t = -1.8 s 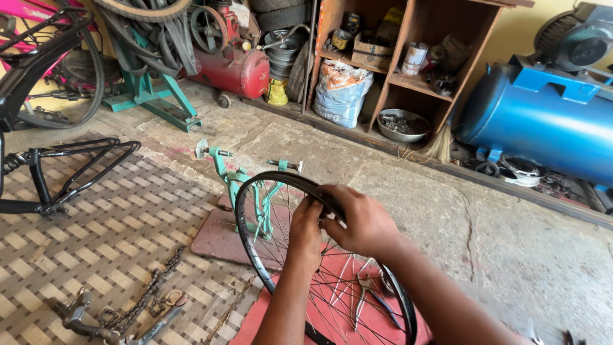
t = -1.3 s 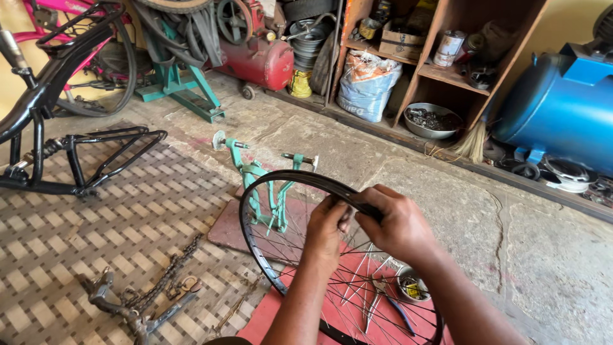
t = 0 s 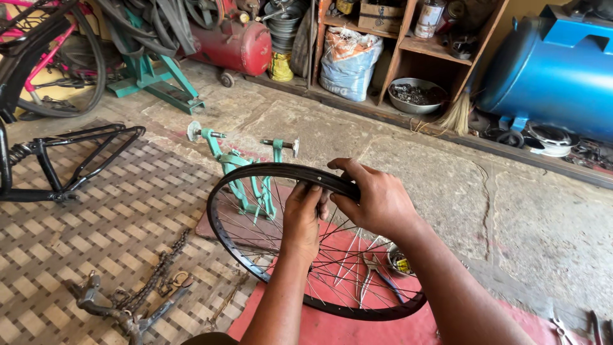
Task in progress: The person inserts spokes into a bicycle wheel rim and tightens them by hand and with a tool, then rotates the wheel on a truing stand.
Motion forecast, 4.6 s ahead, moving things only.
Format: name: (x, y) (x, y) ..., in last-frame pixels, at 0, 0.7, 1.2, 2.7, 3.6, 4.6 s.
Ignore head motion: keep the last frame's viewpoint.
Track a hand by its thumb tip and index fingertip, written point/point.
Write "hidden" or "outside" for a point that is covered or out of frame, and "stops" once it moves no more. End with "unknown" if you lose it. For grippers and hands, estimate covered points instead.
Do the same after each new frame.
black spoked bicycle wheel: (318, 244) (314, 243) (314, 248) (331, 224) (332, 230) (305, 232)
round silver spoke wrench: hidden hidden hidden hidden (391, 163) (323, 141)
left hand: (318, 185)/(323, 185) (312, 187)/(322, 190) (313, 191)/(313, 174) (346, 152)/(336, 152) (358, 142)/(349, 137) (307, 155)/(298, 151)
right hand: (337, 197)/(335, 164) (332, 198)/(330, 166) (330, 199)/(331, 173) (412, 260)/(410, 254) (400, 165)/(395, 157) (343, 145)/(331, 141)

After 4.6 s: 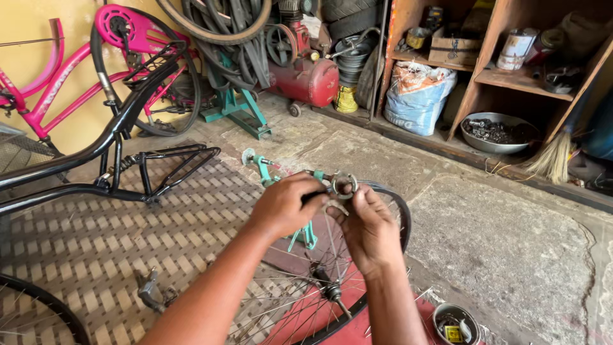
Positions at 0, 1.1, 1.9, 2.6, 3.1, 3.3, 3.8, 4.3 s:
black spoked bicycle wheel: (316, 273) (331, 259) (331, 252) (329, 249) (335, 249) (341, 251) (345, 252) (351, 251)
round silver spoke wrench: (344, 185) (358, 189) (337, 190) (336, 191) (341, 190) (352, 194) (358, 194) (363, 194)
left hand: (328, 197)/(322, 191) (326, 183)/(330, 180) (335, 178)/(335, 176) (335, 177)/(336, 174) (342, 178)/(342, 174) (352, 180)/(350, 177) (360, 180)/(357, 177) (365, 179)/(361, 175)
right hand: (365, 191)/(352, 186) (364, 194)/(362, 182) (339, 198)/(345, 191) (338, 198)/(340, 193) (335, 197)/(350, 190) (339, 196)/(355, 184) (348, 195)/(362, 190) (351, 196)/(365, 190)

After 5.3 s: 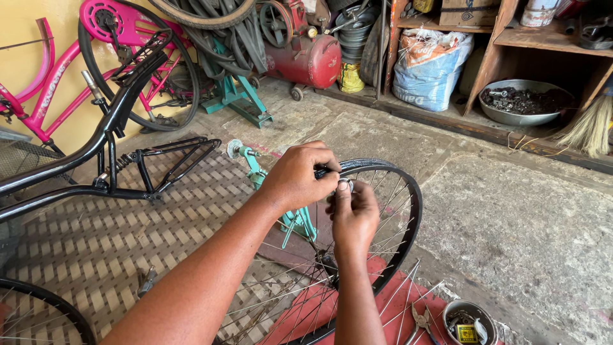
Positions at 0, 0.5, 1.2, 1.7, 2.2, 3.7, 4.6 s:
right hand: (342, 183)/(339, 186) (340, 183)/(330, 189) (343, 187)/(336, 185) (347, 193)/(343, 185) (349, 191)/(345, 182) (333, 195)/(352, 187) (343, 193)/(348, 180)

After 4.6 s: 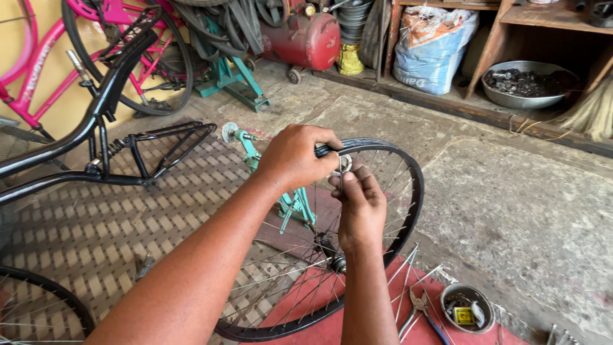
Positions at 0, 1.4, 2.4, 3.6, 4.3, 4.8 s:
round silver spoke wrench: (343, 164) (344, 168) (346, 169) (351, 177) (348, 173) (360, 186)
left hand: (336, 157)/(339, 146) (330, 145)/(341, 138) (334, 147)/(345, 141) (339, 152)/(350, 145) (335, 150)/(343, 146) (364, 174)/(355, 158)
right hand: (347, 176)/(351, 162) (345, 176)/(358, 173) (338, 175)/(356, 162) (336, 175)/(337, 176) (339, 178)/(346, 173) (368, 178)/(357, 172)

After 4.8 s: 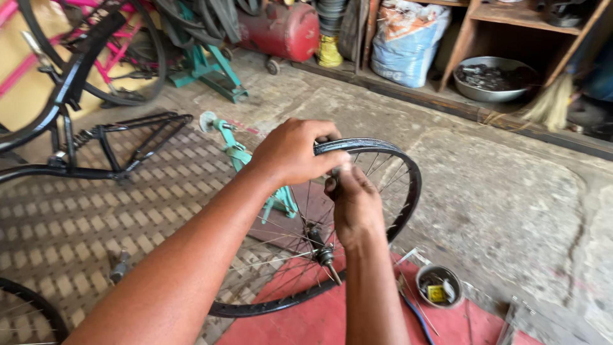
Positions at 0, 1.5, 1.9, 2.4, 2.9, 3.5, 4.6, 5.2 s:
black spoked bicycle wheel: (308, 230) (294, 220) (287, 216) (283, 215) (278, 211) (282, 212) (287, 211) (274, 211)
round silver spoke wrench: (341, 170) (392, 333) (392, 333) (392, 333) hidden hidden hidden hidden
blue-handled pliers: (409, 302) (396, 292) (410, 223) (353, 259) (302, 265) (289, 258) (290, 258) (307, 265)
left hand: (345, 159)/(337, 144) (322, 147)/(311, 129) (295, 157)/(269, 126) (281, 150)/(265, 123) (269, 153)/(258, 121) (266, 150)/(263, 122) (267, 147)/(263, 122) (272, 146)/(278, 115)
right hand: (348, 164)/(339, 159) (402, 303)/(409, 309) (414, 245)/(414, 225) (371, 294)/(364, 275) (331, 300)/(327, 267) (323, 293)/(321, 260) (336, 292)/(339, 261) (341, 289)/(345, 263)

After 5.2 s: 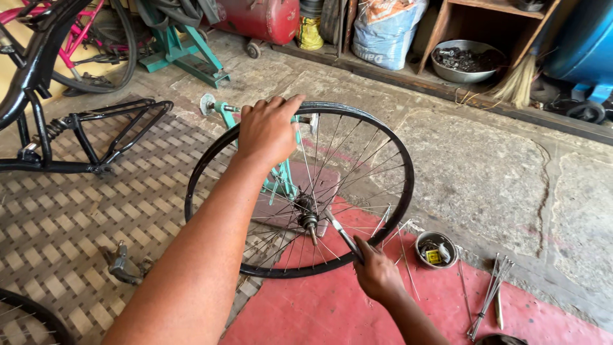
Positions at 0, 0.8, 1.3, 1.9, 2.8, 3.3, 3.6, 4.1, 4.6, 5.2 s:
black spoked bicycle wheel: (300, 190) (307, 210) (307, 204) (304, 207) (291, 210) (289, 214) (289, 212) (291, 214) (298, 212) (303, 214)
round silver spoke wrench: hidden hidden hidden (372, 167) (288, 134) (287, 138) (284, 139) (295, 134) (302, 144) (306, 142)
blue-handled pliers: (343, 235) (380, 285) (380, 285) (380, 285) hidden hidden hidden hidden hidden hidden
left hand: (294, 127)/(300, 96) (321, 133)/(324, 103) (316, 121)/(318, 108) (301, 116)/(306, 113) (269, 132)/(278, 126) (270, 133)/(280, 126) (268, 130)/(278, 122) (268, 135)/(279, 128) (293, 144)/(296, 128) (297, 146)/(300, 128)
right hand: (357, 261)/(358, 237) (392, 285)/(395, 280) (400, 297)/(407, 293) (375, 179)/(368, 176) (289, 148)/(289, 142) (285, 149)/(290, 148) (290, 153)/(288, 144) (301, 146)/(297, 144) (314, 135)/(311, 137) (320, 140)/(308, 137)

